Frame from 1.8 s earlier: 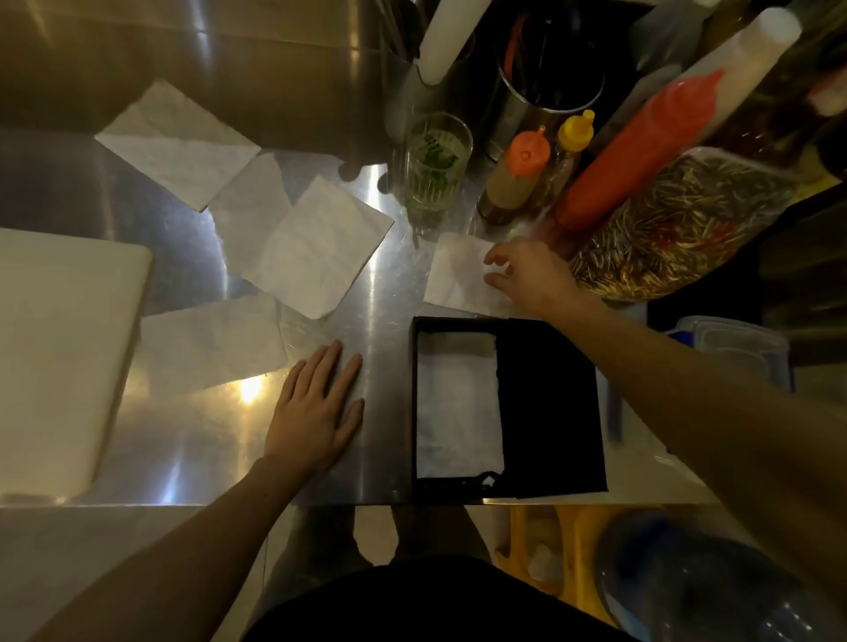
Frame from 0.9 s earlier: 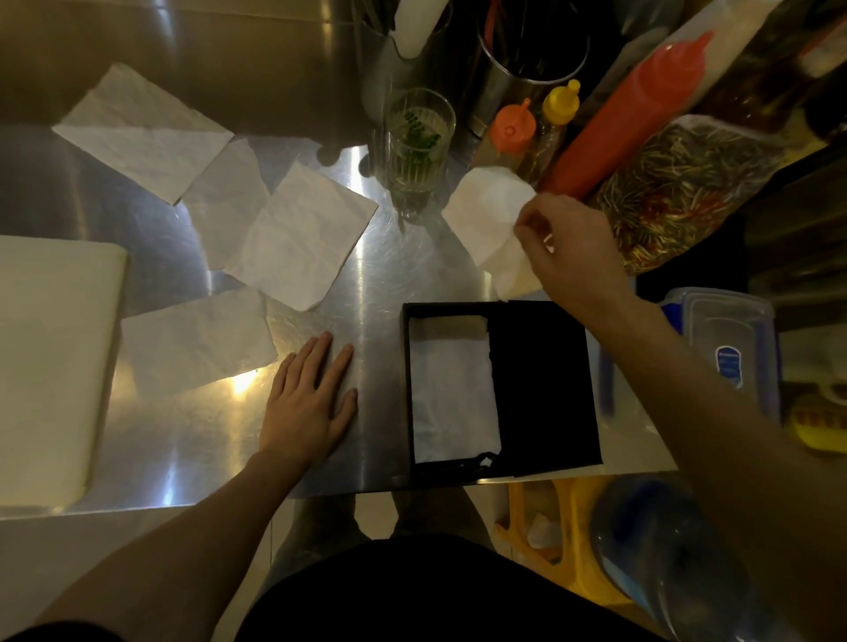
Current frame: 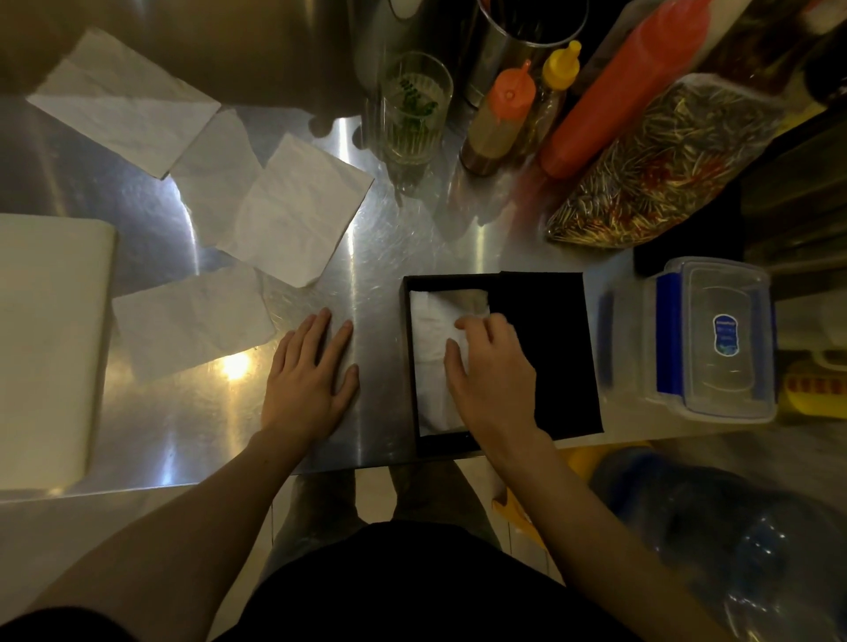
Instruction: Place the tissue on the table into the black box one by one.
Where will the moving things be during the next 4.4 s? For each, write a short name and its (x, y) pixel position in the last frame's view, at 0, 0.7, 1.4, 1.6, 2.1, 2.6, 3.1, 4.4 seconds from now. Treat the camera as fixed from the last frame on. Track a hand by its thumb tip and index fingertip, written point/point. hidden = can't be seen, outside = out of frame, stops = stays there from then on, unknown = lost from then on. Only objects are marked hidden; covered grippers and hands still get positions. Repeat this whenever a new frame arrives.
white tissue: (442, 355) (418, 356) (418, 356) (418, 356) (418, 356) (418, 356) (418, 356) hidden
white tissue: (298, 209) (298, 209) (298, 209) (288, 216) (312, 214) (466, 349) (456, 357) (451, 329)
left hand: (354, 366)/(341, 323) (352, 368)/(341, 324) (304, 378)/(298, 335) (304, 379)/(298, 334) (299, 377)/(291, 334) (302, 381)/(296, 334) stops
right hand: (448, 343)/(457, 326) (425, 322)/(433, 285) (314, 205)/(295, 193) (311, 206)/(302, 201) (343, 195)/(342, 192) (472, 355)/(468, 355) (459, 362)/(458, 364) (418, 357)/(439, 308)

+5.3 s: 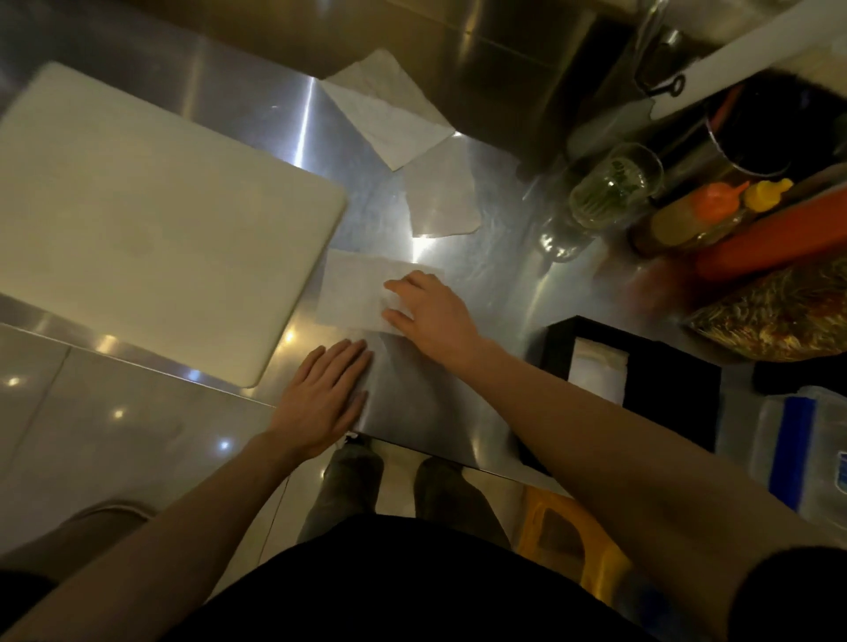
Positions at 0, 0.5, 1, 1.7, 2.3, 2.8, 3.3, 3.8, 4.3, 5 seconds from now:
white tissue: (371, 291) (375, 291) (631, 361) (589, 393) (579, 409) (579, 409) (579, 409) (579, 409) hidden hidden
white tissue: (441, 188) (441, 188) (441, 188) (441, 188) (441, 188) (441, 188) (430, 186) (552, 270) (590, 396) (607, 398)
left hand: (366, 387)/(364, 354) (361, 391)/(361, 353) (439, 359)/(436, 319) (440, 360)/(438, 321) (412, 333)/(407, 295) stops
right hand: (387, 308)/(389, 283) (395, 284)/(396, 288) (662, 378)/(659, 373) (583, 381)/(601, 357) (589, 354)/(609, 328) (450, 197)/(463, 189) (446, 182)/(449, 187) (581, 295)/(578, 297) (607, 405)/(618, 397) (650, 393)/(655, 379)

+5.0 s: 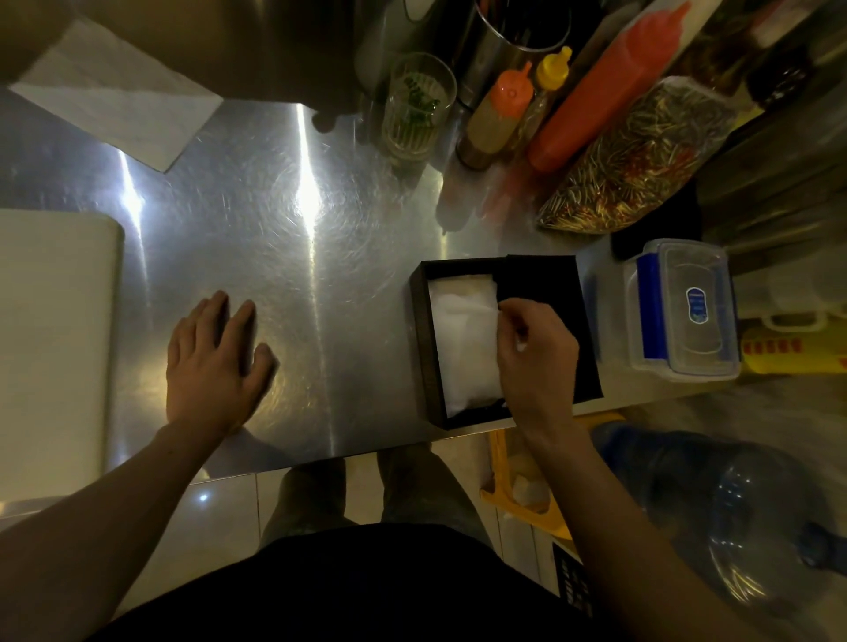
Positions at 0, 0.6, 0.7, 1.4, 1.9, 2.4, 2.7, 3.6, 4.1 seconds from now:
white tissue: (467, 342) (459, 324) (457, 322) (449, 345) stops
white tissue: (118, 93) (118, 93) (118, 93) (118, 93) (118, 93) (102, 92) (121, 112) (478, 351) (495, 320)
left hand: (264, 348)/(243, 303) (264, 348)/(245, 304) (265, 347)/(244, 304) (265, 348)/(248, 303) (236, 330)/(221, 296) (237, 333)/(217, 296) (230, 327)/(211, 292) stops
right hand: (508, 317)/(509, 301) (450, 341)/(464, 309) (443, 350)/(460, 313) (441, 302)/(459, 260) (199, 174)/(206, 142) (121, 88)/(137, 79) (142, 100)/(154, 109) (500, 336)/(502, 329) (510, 326)/(516, 313)

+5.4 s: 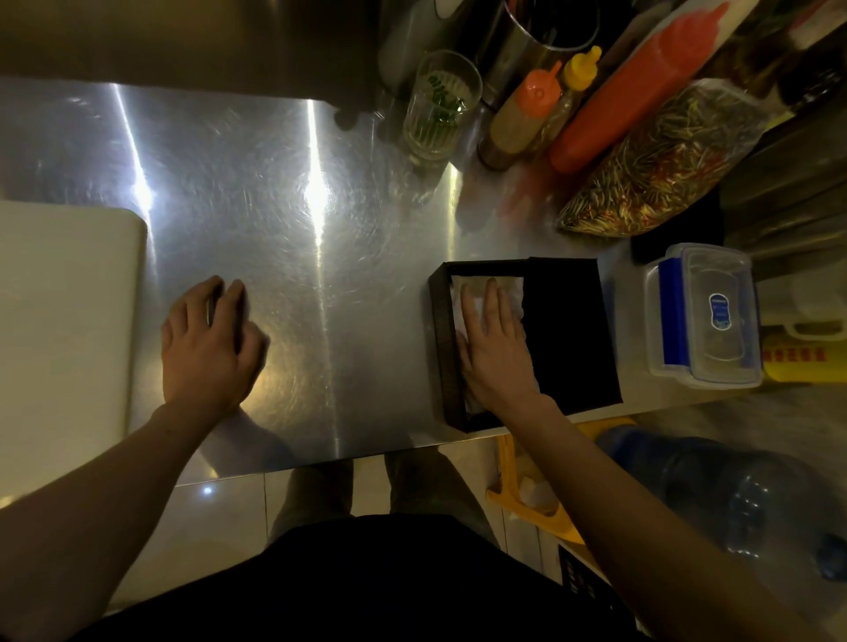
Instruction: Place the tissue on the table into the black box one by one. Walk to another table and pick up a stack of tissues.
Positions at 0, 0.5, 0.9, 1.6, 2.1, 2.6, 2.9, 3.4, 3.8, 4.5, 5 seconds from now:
white tissue: (479, 318) (470, 326) (497, 349) (497, 349) (497, 349) (497, 349) (497, 349) hidden hidden hidden hidden
left hand: (248, 326)/(234, 286) (250, 330)/(232, 289) (315, 348)/(290, 306) (455, 340)/(442, 315) (466, 352)/(482, 340) (393, 538)/(372, 478) outside unknown
right hand: (454, 332)/(470, 288) (463, 331)/(487, 289) (586, 332)/(602, 316) (640, 330)/(623, 316) (631, 332)/(615, 316) (580, 391)/(584, 347) outside unknown

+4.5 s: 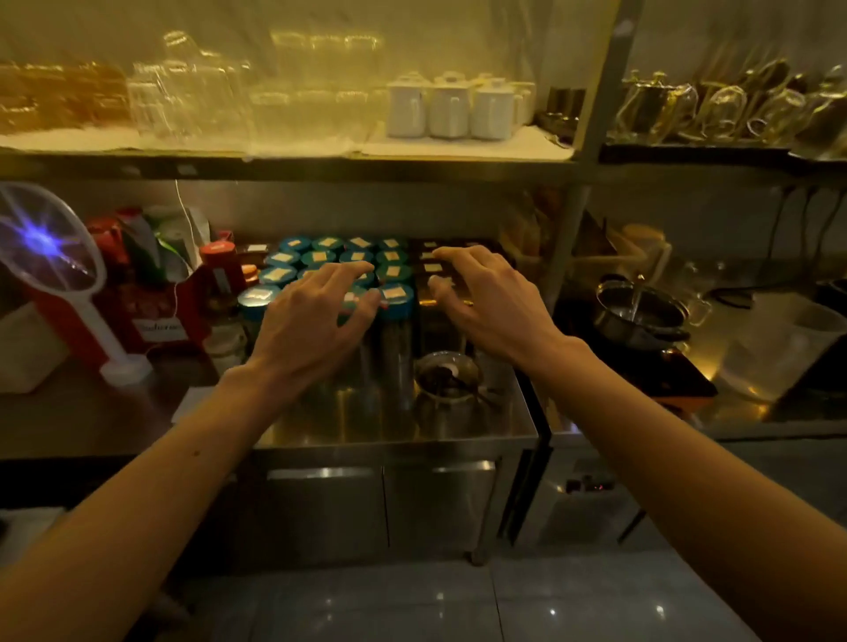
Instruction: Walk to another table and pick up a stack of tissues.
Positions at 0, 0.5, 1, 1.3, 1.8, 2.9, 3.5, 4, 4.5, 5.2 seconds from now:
stack of white tissues: hidden (304, 146) (304, 146) (304, 146) (303, 143) (302, 152) (308, 154) (265, 153) (177, 180) outside
left hand: (371, 288)/(366, 266) (325, 150)/(318, 143) (281, 155)/(266, 140) (270, 150)/(259, 135) (256, 150)/(255, 140) (248, 152)/(250, 139) (248, 155)/(253, 147) (201, 151)/(207, 141) (116, 188)/(112, 169) unknown
right hand: (435, 278)/(439, 249) (375, 135)/(371, 114) (341, 132)/(333, 119) (343, 135)/(331, 127) (337, 127)/(319, 120) (342, 147)/(330, 141) (344, 138)/(331, 132) (305, 139)/(293, 128) (218, 165)/(206, 158) outside

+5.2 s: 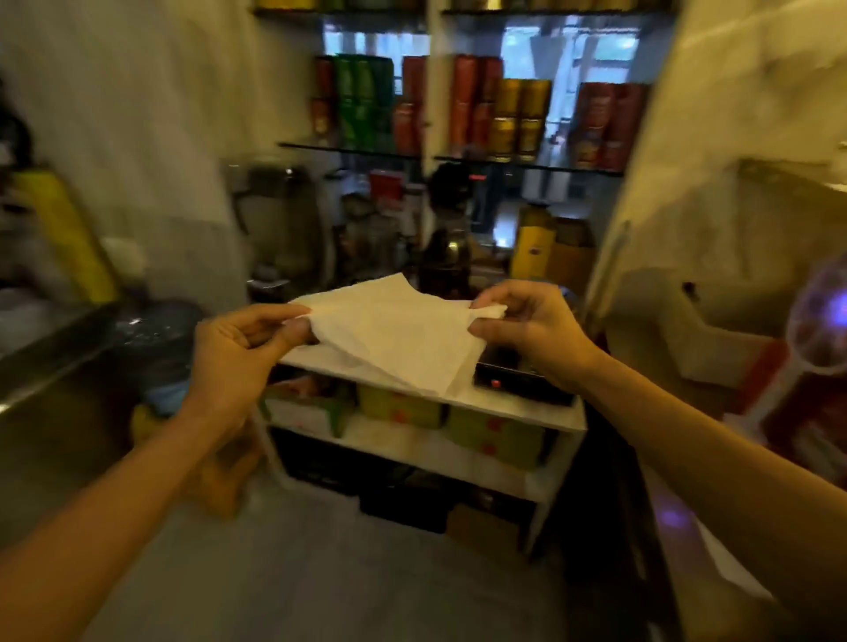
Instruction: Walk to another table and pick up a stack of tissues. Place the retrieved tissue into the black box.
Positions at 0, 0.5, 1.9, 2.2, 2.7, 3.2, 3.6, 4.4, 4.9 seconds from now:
stack of white tissues: (397, 331) outside outside outside outside outside outside outside outside
left hand: (307, 323)/(308, 308) outside outside outside outside outside outside outside outside
right hand: (475, 332)/(475, 316) outside outside outside outside outside outside outside outside

